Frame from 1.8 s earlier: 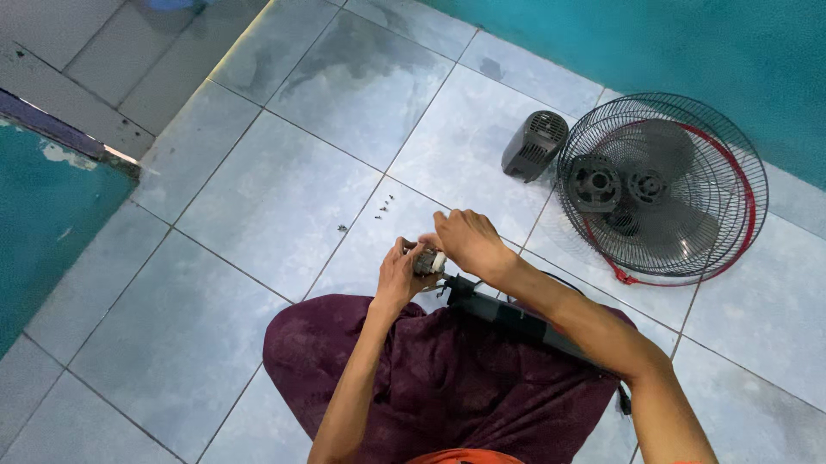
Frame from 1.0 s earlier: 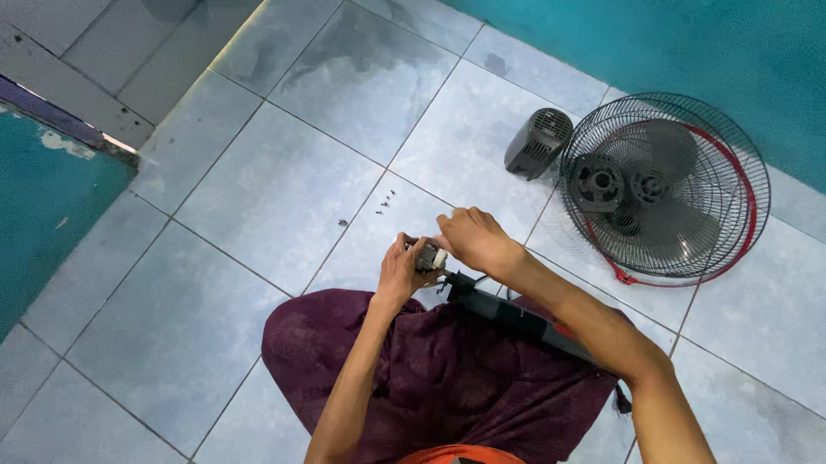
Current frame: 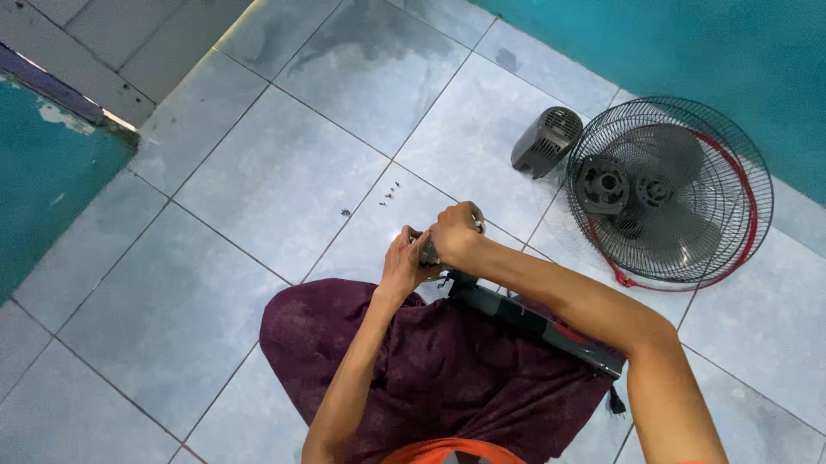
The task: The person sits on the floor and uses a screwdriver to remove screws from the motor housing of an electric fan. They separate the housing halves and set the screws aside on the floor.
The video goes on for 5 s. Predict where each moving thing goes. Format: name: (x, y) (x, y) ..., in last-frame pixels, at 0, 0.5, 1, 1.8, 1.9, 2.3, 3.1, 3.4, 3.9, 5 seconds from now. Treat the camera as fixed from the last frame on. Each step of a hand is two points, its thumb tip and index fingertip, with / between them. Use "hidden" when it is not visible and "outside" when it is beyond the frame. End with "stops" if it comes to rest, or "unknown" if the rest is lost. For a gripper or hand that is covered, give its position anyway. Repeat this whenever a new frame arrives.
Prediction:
red-handled screwdriver: (476, 226) (468, 199) (471, 220) (482, 214) stops
right hand: (454, 262)/(452, 242) (478, 221)/(467, 206) (470, 242)/(469, 228) (446, 243)/(437, 241) (447, 243)/(435, 243) (447, 244)/(437, 242) (442, 243)/(438, 239) (444, 244)/(437, 239) (451, 247)/(438, 242) (451, 248)/(445, 246)

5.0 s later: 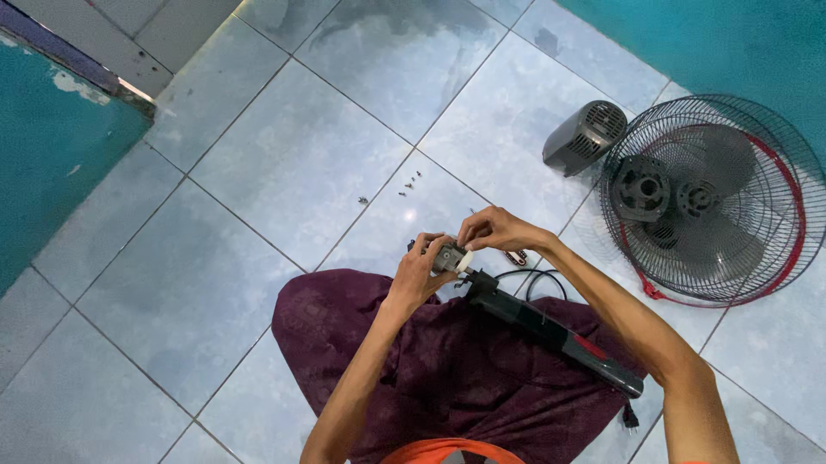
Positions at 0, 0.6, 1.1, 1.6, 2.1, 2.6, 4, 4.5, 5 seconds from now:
grey motor housing half with white gear: (452, 259) (454, 256) (455, 256) (452, 255) (453, 250) (454, 249) (492, 225) (487, 222) (461, 219)
small dark screw: hidden (454, 217) (437, 169) (427, 168) stops
left hand: (456, 277)/(451, 240) (458, 277)/(451, 238) (455, 276)/(451, 240) (457, 276)/(446, 240) (459, 272)/(446, 222) (462, 279)/(415, 216) (459, 283)/(443, 236) stops
right hand: (468, 250)/(461, 246) (462, 222)/(457, 217) (435, 171)/(443, 160) (427, 168)/(433, 159) (450, 200)/(435, 193) (448, 273)/(451, 232) (515, 215)/(470, 212) (503, 209)/(462, 212) (467, 208)/(455, 212)

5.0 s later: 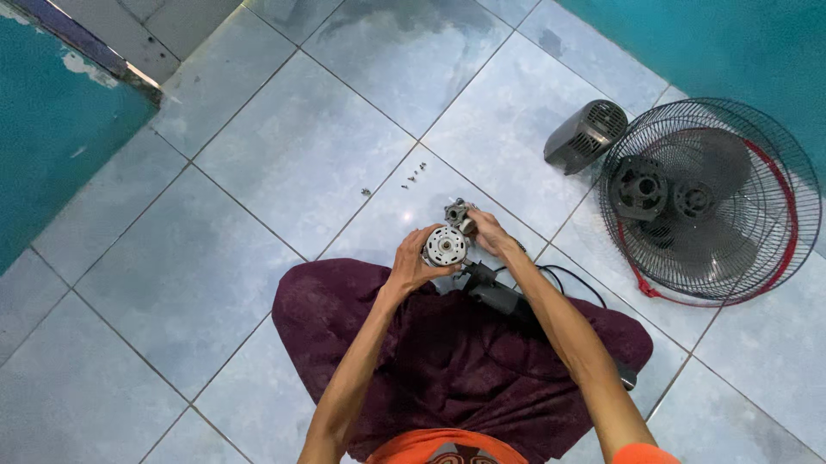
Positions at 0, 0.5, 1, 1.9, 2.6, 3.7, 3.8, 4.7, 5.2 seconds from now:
metal fan motor on black stand: (445, 245) (448, 246) (449, 257) (450, 279) (452, 271) (464, 295) stops
grey motor housing half with white gear: (460, 214) (447, 217) (447, 217) (447, 217) (447, 217) (449, 209) (450, 205) (452, 252) (452, 252)
left hand: (458, 270)/(443, 226) (459, 268)/(441, 224) (459, 262)/(433, 224) (454, 246)/(422, 232) (421, 244)/(422, 224) (402, 226)/(399, 214) (404, 225)/(401, 213) (465, 264)/(456, 228) (467, 267)/(457, 230)
right hand: (465, 204)/(453, 208) (451, 208)/(457, 212) (484, 216)/(464, 227) (450, 287)/(456, 251) (449, 287)/(454, 256) (435, 215)/(455, 198) (436, 211)/(452, 192) (474, 250)/(477, 233) (478, 242)/(478, 236)

